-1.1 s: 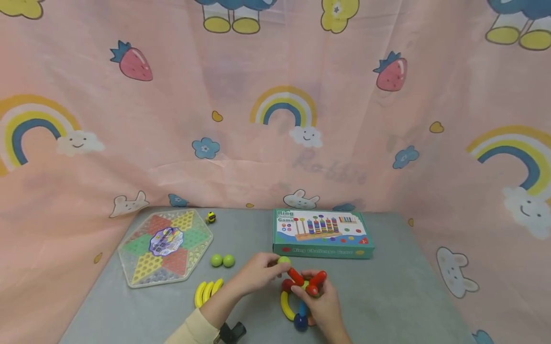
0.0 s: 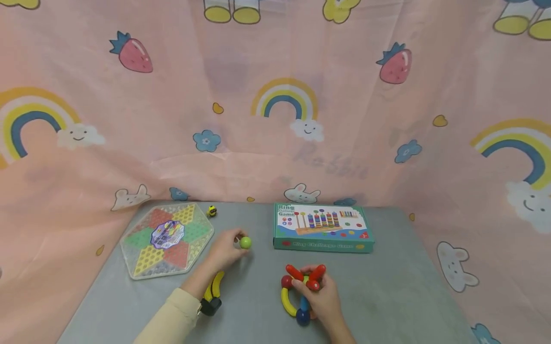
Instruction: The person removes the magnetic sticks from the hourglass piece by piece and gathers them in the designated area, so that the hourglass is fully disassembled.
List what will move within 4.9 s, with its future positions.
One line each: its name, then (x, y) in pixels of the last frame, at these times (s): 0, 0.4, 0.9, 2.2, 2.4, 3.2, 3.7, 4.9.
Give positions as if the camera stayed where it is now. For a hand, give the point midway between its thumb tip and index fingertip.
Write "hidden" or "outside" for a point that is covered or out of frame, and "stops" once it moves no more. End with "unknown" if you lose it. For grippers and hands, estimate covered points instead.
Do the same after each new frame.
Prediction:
green magnetic ball: (245, 243) (242, 252) hidden (241, 254) stops
red magnetic stick: (318, 272) (318, 273) (318, 273) (317, 274) (316, 274) (314, 271) (337, 277) (343, 293)
red magnetic stick: (313, 285) (313, 285) (314, 285) (311, 286) (311, 287) (306, 286) (296, 282) (296, 280)
red magnetic stick: (294, 272) (294, 272) (295, 273) (291, 270) (292, 271) (290, 272) (276, 276) (274, 279)
green magnetic ball: (306, 280) (305, 280) (306, 279) (303, 281) (304, 280) (300, 281) (287, 281) (287, 281)
blue magnetic stick: (304, 303) (305, 303) (304, 303) (301, 304) (301, 304) (297, 306) (292, 302) (291, 301)
yellow curved magnetic stick: (286, 302) (286, 303) (286, 303) (284, 302) (284, 302) (286, 311) (280, 312) (277, 313)
red magnetic ball: (287, 282) (287, 282) (287, 282) (288, 283) (287, 283) (284, 283) (275, 285) (271, 287)
peach curved magnetic stick: hidden hidden hidden (311, 316) (310, 315) (312, 310) (304, 299) (301, 303)
left hand: (258, 245) (253, 253) (271, 255) (301, 268) (304, 271) (313, 282) (298, 278) (298, 280)
right hand: (305, 270) (305, 270) (305, 269) (305, 274) (308, 273) (317, 265) (342, 276) (301, 274)

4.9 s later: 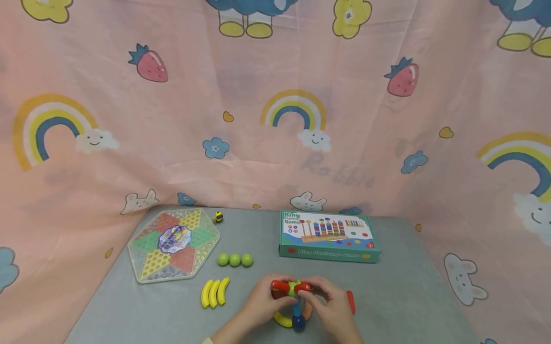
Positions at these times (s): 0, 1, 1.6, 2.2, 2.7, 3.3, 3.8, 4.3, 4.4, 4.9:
red magnetic stick: (303, 288) hidden (357, 299) stops
red magnetic stick: (280, 286) (282, 295) (286, 299) (298, 300) (305, 302) (306, 302) (365, 289) (369, 302) stops
red magnetic stick: hidden hidden (280, 310) (291, 310) (297, 312) stops
blue magnetic stick: (297, 309) (298, 301) (298, 297) (297, 290) hidden hidden hidden hidden hidden hidden
light green magnetic stick: hidden (276, 287) (280, 284) (278, 291) (279, 294) (281, 298) (281, 301) hidden hidden hidden
yellow curved magnetic stick: (282, 320) (290, 323) (296, 321) (304, 310) hidden hidden (308, 307) stops
red magnetic ball: (276, 293) hidden (277, 320) (292, 326) (301, 326) stops
yellow curved magnetic stick: hidden (272, 294) (269, 308) (274, 317) (281, 323) stops
peach curved magnetic stick: (307, 311) (302, 292) (298, 286) hidden hidden hidden hidden hidden hidden hidden
dark blue magnetic ball: (299, 323) (305, 311) (305, 302) (300, 290) stops
left hand: (304, 287) (302, 286) (297, 289) (300, 286) (302, 291) (301, 291) (305, 294) (308, 300) stops

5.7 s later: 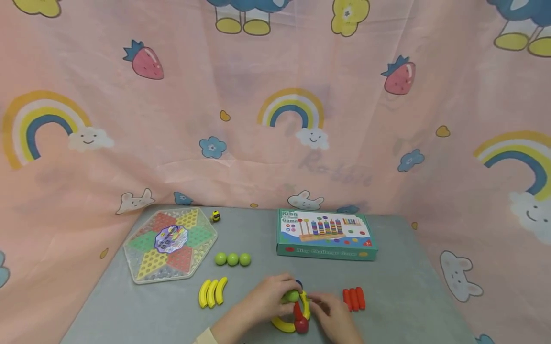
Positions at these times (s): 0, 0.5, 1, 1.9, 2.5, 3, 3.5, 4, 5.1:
green magnetic ball: (292, 296) (289, 291) (291, 293) (291, 297) (289, 298) (288, 298) (280, 275) (259, 253) (255, 260)
left hand: (307, 299) (304, 296) (306, 297) (305, 303) (304, 304) (303, 306) (298, 274) (271, 253) (277, 277)
right hand: (316, 299) (311, 306) (310, 306) (309, 307) (312, 301) (311, 301) (311, 301) (311, 301) (305, 307)

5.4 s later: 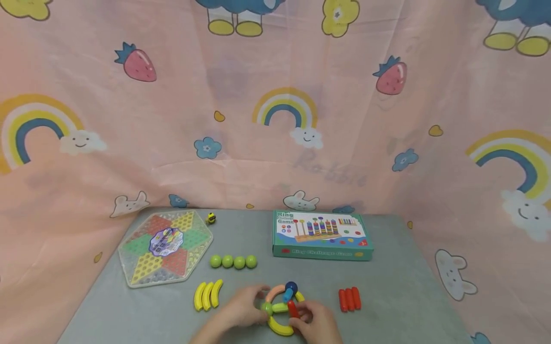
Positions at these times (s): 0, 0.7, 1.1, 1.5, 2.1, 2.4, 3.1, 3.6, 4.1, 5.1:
red magnetic stick: (293, 311) (295, 311) (302, 309) (354, 293) (363, 297) stops
blue magnetic stick: (288, 295) (289, 295) (289, 295) (292, 295) (293, 297) (295, 299) (296, 299) (328, 286) (371, 293) (371, 300)
yellow curved magnetic stick: (300, 299) (302, 299) (302, 300) (303, 315) (303, 316) (303, 323) (299, 325) (299, 323) (292, 326) (283, 330)
red magnetic ball: (295, 328) (294, 328) (293, 328) (288, 329) (288, 327) (285, 328) (284, 327) (280, 325) (273, 319) (268, 310)
yellow curved magnetic stick: (278, 328) (281, 328) (278, 328) (272, 317) (275, 319) (274, 315) (273, 313) (270, 309) (269, 299) (277, 292)
green magnetic ball: (267, 309) (267, 308) (267, 304) (269, 294) (272, 293) (276, 291) (275, 290) (276, 288) (280, 285) (293, 289)
peach curved magnetic stick: (275, 291) (278, 289) (279, 288) (285, 287) (286, 287) (291, 289) (290, 287) (292, 288) (297, 292) (305, 306)
dark blue magnetic ball: (291, 288) (292, 287) (294, 289) (301, 294) (303, 295) (306, 301) (306, 302) (306, 302) (305, 310) (301, 327)
left hand: (279, 301) (285, 301) (282, 300) (282, 297) (291, 303) (292, 303) (290, 303) (288, 301) (282, 297) (284, 302)
right hand: (299, 312) (298, 312) (307, 307) (357, 292) (372, 296) (347, 291) (303, 301) (334, 286) (378, 297) (320, 289)

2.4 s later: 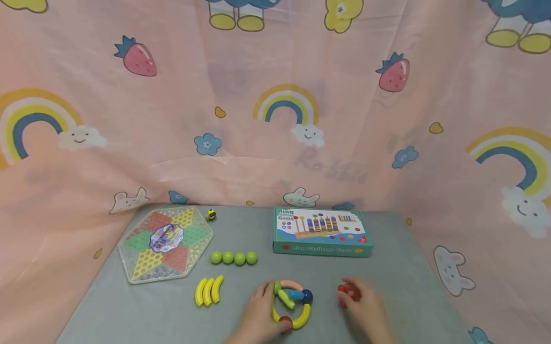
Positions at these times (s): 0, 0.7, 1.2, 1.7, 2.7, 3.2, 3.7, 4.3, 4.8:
blue magnetic stick: (295, 295) (296, 295) (328, 282) (370, 289) (370, 296) stops
light green magnetic stick: (286, 299) (286, 296) (286, 297) (285, 296) (289, 300) (289, 301) (288, 297) (327, 286) (376, 288)
yellow curved magnetic stick: (303, 318) (300, 320) (299, 319) (293, 322) (284, 325) (278, 322) (279, 324) (273, 306) (274, 307)
red magnetic ball: (285, 323) (284, 322) (280, 321) (273, 315) (269, 306) (267, 302) (268, 302) (274, 287) (275, 287)
yellow curved magnetic stick: (275, 311) (273, 309) (270, 304) (270, 295) (277, 288) (279, 287) (281, 286) (292, 283) (292, 283)
green magnetic ball: (276, 287) (276, 286) (276, 284) (280, 281) (294, 285) hidden hidden (307, 294) (307, 294)
peach curved magnetic stick: (291, 285) (290, 283) (292, 284) (297, 288) (305, 302) hidden hidden (305, 314) (305, 314)
dark blue magnetic ball: (307, 297) (306, 298) (306, 298) (305, 306) (302, 322) (297, 325) (297, 325) (288, 323) (289, 323)
left hand: (292, 299) (290, 299) (289, 297) (283, 293) (284, 298) (283, 298) (284, 300) (284, 295) (290, 304)
right hand: (347, 287) (303, 297) (334, 282) (377, 293) (320, 285) (299, 297) (293, 300) (333, 286) (384, 290)

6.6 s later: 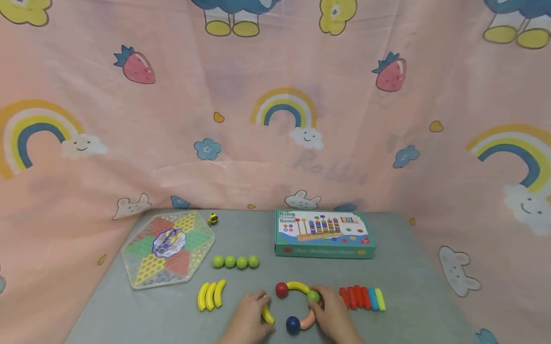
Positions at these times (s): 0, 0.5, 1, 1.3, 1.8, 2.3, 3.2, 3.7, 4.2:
yellow curved magnetic stick: (267, 313) (240, 292) (226, 294) stops
red magnetic ball: (282, 290) (281, 290) (281, 290) (282, 290) (281, 289) (279, 292) (267, 259) stops
left hand: (282, 313) (255, 290) (239, 291) (252, 289) (295, 288) (292, 291) (278, 257) (298, 274) (301, 293)

